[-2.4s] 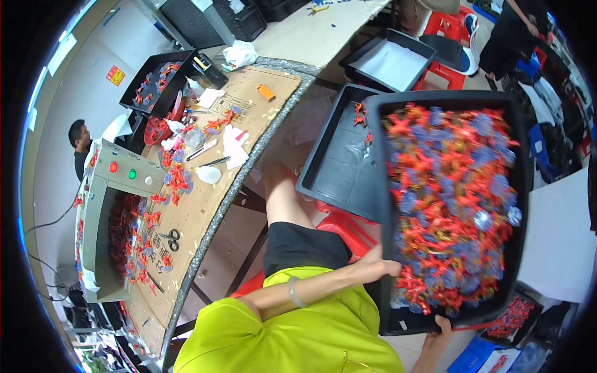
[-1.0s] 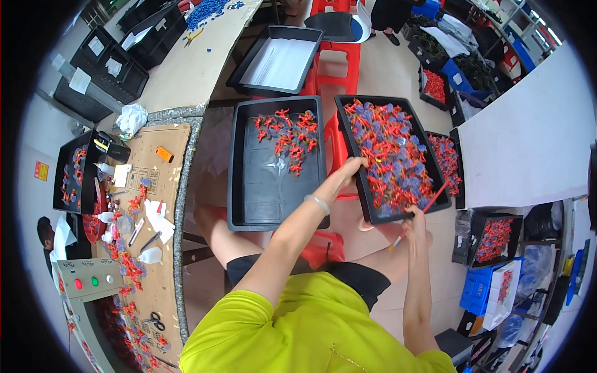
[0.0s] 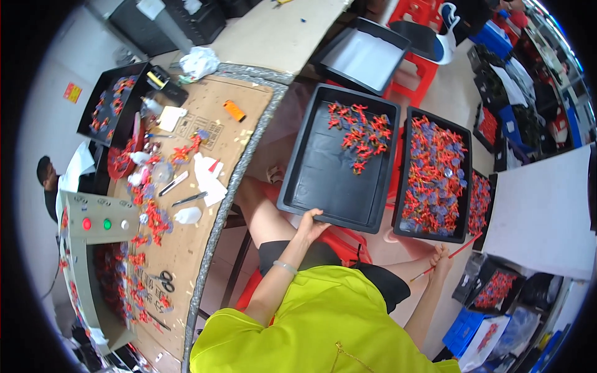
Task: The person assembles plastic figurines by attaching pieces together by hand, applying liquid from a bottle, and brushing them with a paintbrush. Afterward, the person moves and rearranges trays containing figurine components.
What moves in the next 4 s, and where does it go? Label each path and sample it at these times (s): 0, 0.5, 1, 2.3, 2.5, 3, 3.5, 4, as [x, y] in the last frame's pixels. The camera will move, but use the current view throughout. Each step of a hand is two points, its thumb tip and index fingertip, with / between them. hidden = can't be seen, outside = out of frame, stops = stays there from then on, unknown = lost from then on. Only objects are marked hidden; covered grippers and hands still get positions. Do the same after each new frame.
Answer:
black tray full of red and blue figurines: [435, 175] [435, 175] [435, 175] [435, 175] [435, 175] [434, 180] [388, 186] [378, 188]
black tray with a few figurines: [340, 157] [336, 169] [350, 83] [284, 35] stops
red paintbrush: [446, 258] [454, 255] [453, 124] [450, 134] [490, 231] [463, 237] [484, 212] [462, 130]
left hand: [322, 211]/[325, 205] [304, 240]/[309, 231] [298, 148]/[308, 140] [343, 159]/[339, 146] [387, 149]/[380, 143] [409, 143]/[401, 138] [342, 187]/[343, 191] [348, 214]/[342, 212]
right hand: [447, 247]/[444, 244] [453, 244]/[450, 242] [428, 125]/[420, 118] [448, 144]/[450, 140] [485, 237]/[487, 235] [456, 235]/[464, 238] [466, 193]/[473, 184] [460, 128]/[463, 127]

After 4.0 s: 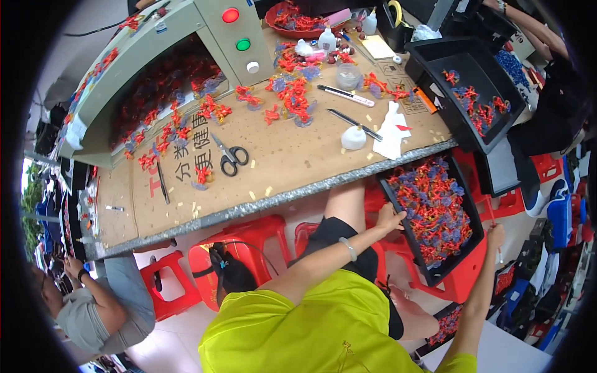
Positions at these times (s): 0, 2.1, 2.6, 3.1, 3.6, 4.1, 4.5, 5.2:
black tray full of red and blue figurines: [431, 214] [442, 202] stops
red paintbrush: [494, 228] hidden [475, 243] [471, 255] [410, 300] [417, 261] [409, 234] [442, 218]
left hand: [405, 213]/[401, 210] [238, 203]/[250, 190] [244, 187]/[255, 176] [253, 187]/[265, 176] [244, 196]/[256, 184] [245, 209]/[250, 197] [240, 212]/[247, 199] [290, 238]/[305, 230]
right hand: [494, 226]/[496, 228] [491, 327]/[493, 319] [462, 366]/[465, 359] [465, 257]/[459, 269] [399, 307]/[404, 298] [409, 270]/[410, 270] [400, 233]/[401, 231] [437, 214]/[432, 211]

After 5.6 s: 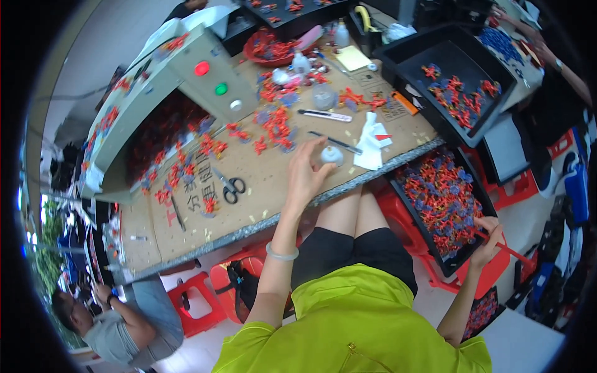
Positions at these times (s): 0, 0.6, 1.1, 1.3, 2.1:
red paintbrush: [502, 246] [485, 222] [446, 193] [456, 219] [412, 122]
small white squeeze bottle: [331, 155] [305, 119] [314, 114] stops
left hand: [331, 165]/[326, 144] [305, 128]/[297, 117] [350, 169]/[340, 146] [370, 181]/[370, 160] [335, 159]/[329, 139]
right hand: [504, 226]/[480, 219] [486, 212]/[482, 210] [439, 183]/[450, 189] [458, 206]/[463, 210] [452, 117]/[407, 108]

